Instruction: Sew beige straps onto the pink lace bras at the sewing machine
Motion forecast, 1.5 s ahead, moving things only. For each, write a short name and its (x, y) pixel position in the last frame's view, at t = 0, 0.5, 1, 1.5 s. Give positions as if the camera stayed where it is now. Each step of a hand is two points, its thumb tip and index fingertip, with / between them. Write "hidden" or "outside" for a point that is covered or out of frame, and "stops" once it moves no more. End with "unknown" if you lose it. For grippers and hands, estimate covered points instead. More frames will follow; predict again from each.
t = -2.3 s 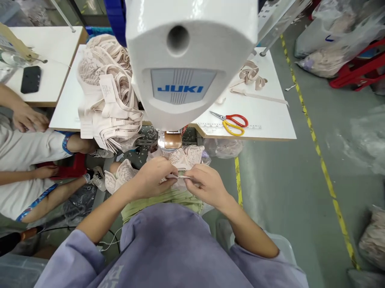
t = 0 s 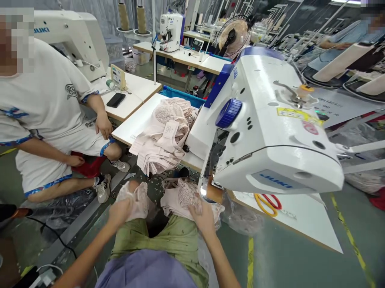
pink lace bra: (186, 200) (203, 207) stops
pink lace bra: (135, 200) (190, 238) (201, 241) (204, 241)
left hand: (135, 203)/(133, 212) (190, 220)/(187, 221) (206, 212)/(197, 219) (207, 220)/(208, 216)
right hand: (185, 205)/(189, 197) (191, 255)/(193, 261) (258, 189)/(257, 187) (268, 170)/(262, 172)

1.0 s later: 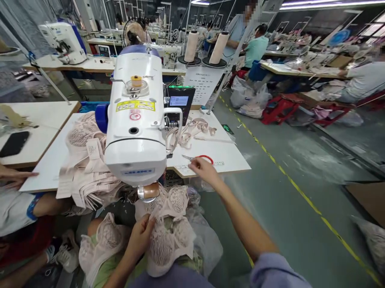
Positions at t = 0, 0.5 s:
left hand: (156, 216)/(155, 226) (158, 223)/(161, 217)
right hand: (188, 166)/(189, 164) (186, 148)/(185, 151)

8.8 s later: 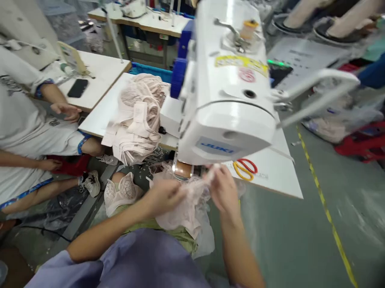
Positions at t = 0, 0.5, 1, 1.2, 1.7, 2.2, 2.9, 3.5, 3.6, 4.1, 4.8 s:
pink lace bra: (183, 204) (188, 223) (178, 194) (169, 206) (168, 210) (174, 206) (168, 219) (168, 216) (167, 214) (170, 210) (178, 208)
beige strap: (211, 174) (239, 215) (193, 202) (173, 196) (170, 199) (175, 192) (165, 210) (169, 202) (168, 201) (172, 196) (181, 194)
left hand: (188, 195)/(179, 202) (167, 222)/(163, 226) (151, 180)/(156, 176) (164, 192)/(170, 191) (166, 200)/(166, 203) (164, 200)/(169, 200) (165, 208)/(167, 209) (168, 194)/(171, 195) (168, 194)/(170, 195) (169, 190)/(172, 192) (176, 195)/(177, 196)
right hand: (216, 168)/(215, 169) (268, 205)/(278, 210) unknown

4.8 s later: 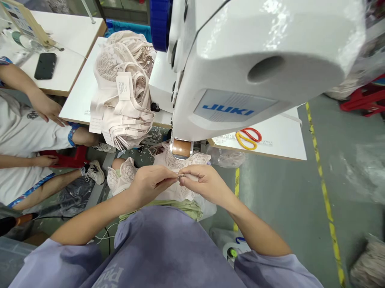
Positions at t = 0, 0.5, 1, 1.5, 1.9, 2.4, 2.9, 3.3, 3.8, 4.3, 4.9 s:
pink lace bra: (179, 190) (178, 190) (182, 187) (186, 173) (182, 172) (188, 171) (195, 165) (197, 163) (195, 164) (191, 164) (150, 195)
beige strap: (181, 175) (184, 179) (188, 173) (187, 149) (185, 149) hidden hidden hidden hidden hidden hidden
left hand: (175, 177)/(177, 178) (177, 178)/(177, 179) (181, 172)/(173, 176) (165, 156)/(179, 152) (164, 153)/(178, 152) (170, 157)/(181, 152) (170, 155)/(175, 158) (170, 156)/(174, 159) (169, 155)/(175, 152) (170, 153)/(172, 148) (141, 174)/(142, 183)
right hand: (181, 178)/(177, 182) (181, 182)/(176, 183) (185, 172)/(182, 171) (188, 150)/(193, 159) (189, 153)/(183, 147) (192, 156)/(191, 146) (193, 145)/(196, 151) (190, 142)/(190, 145) (193, 143)/(192, 145) unknown

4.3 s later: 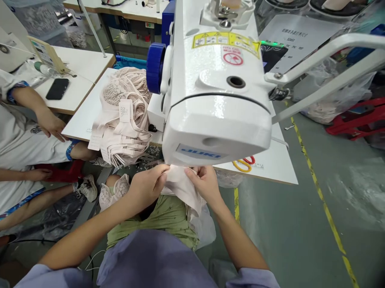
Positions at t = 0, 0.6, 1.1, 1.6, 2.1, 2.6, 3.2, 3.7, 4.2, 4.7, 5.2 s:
pink lace bra: (183, 187) (142, 219) (138, 209) (146, 208) (145, 210) (162, 203) (156, 216) (150, 211) (152, 212) (150, 211) (154, 209)
beige strap: hidden hidden (137, 179) (140, 188) (140, 189) hidden hidden hidden hidden hidden hidden
red and yellow scissors: (244, 163) (244, 163) (244, 163) (244, 163) (244, 163) (244, 163) (235, 177) (165, 211) (168, 212) (162, 210) (174, 213)
left hand: (164, 176)/(167, 170) (134, 196)/(135, 206) (125, 186)/(124, 187) (135, 186)/(137, 188) (137, 190)/(142, 193) (144, 186)/(142, 195) (142, 188)/(145, 196) (145, 188)/(149, 193) (146, 187)/(146, 195) (150, 186)/(150, 193) (143, 182)/(146, 186)

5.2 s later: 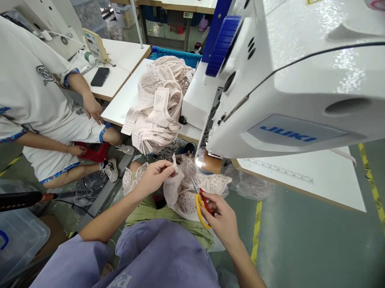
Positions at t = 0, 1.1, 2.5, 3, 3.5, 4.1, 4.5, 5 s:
pink lace bra: (182, 195) (191, 208) (222, 179) (221, 180) (222, 177) (227, 177) (228, 178) (216, 190)
red and yellow scissors: (202, 204) (275, 166) stops
left hand: (174, 168)/(175, 173) (206, 192)/(197, 195) (207, 165)/(205, 167) (208, 165)/(207, 165) (204, 165)/(204, 162) (208, 170)/(211, 167) (208, 171)/(211, 168) (197, 170)/(202, 169)

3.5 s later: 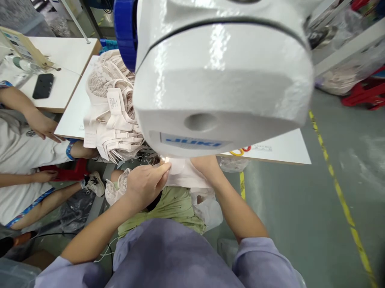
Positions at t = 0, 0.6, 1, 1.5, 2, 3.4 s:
pink lace bra: (186, 175) (190, 175) (191, 175) (183, 190) (174, 206) (130, 212)
beige strap: hidden hidden hidden (185, 166) (191, 197) hidden
left hand: (165, 169)/(167, 165) (171, 173)/(175, 167) (171, 174)/(175, 169) (160, 176)/(166, 173) (167, 204)/(167, 191) (96, 194)/(110, 200)
right hand: (183, 144)/(185, 149) (184, 141)/(182, 144) (187, 143)/(185, 144) (193, 159)/(181, 165) (169, 203)/(165, 201) unknown

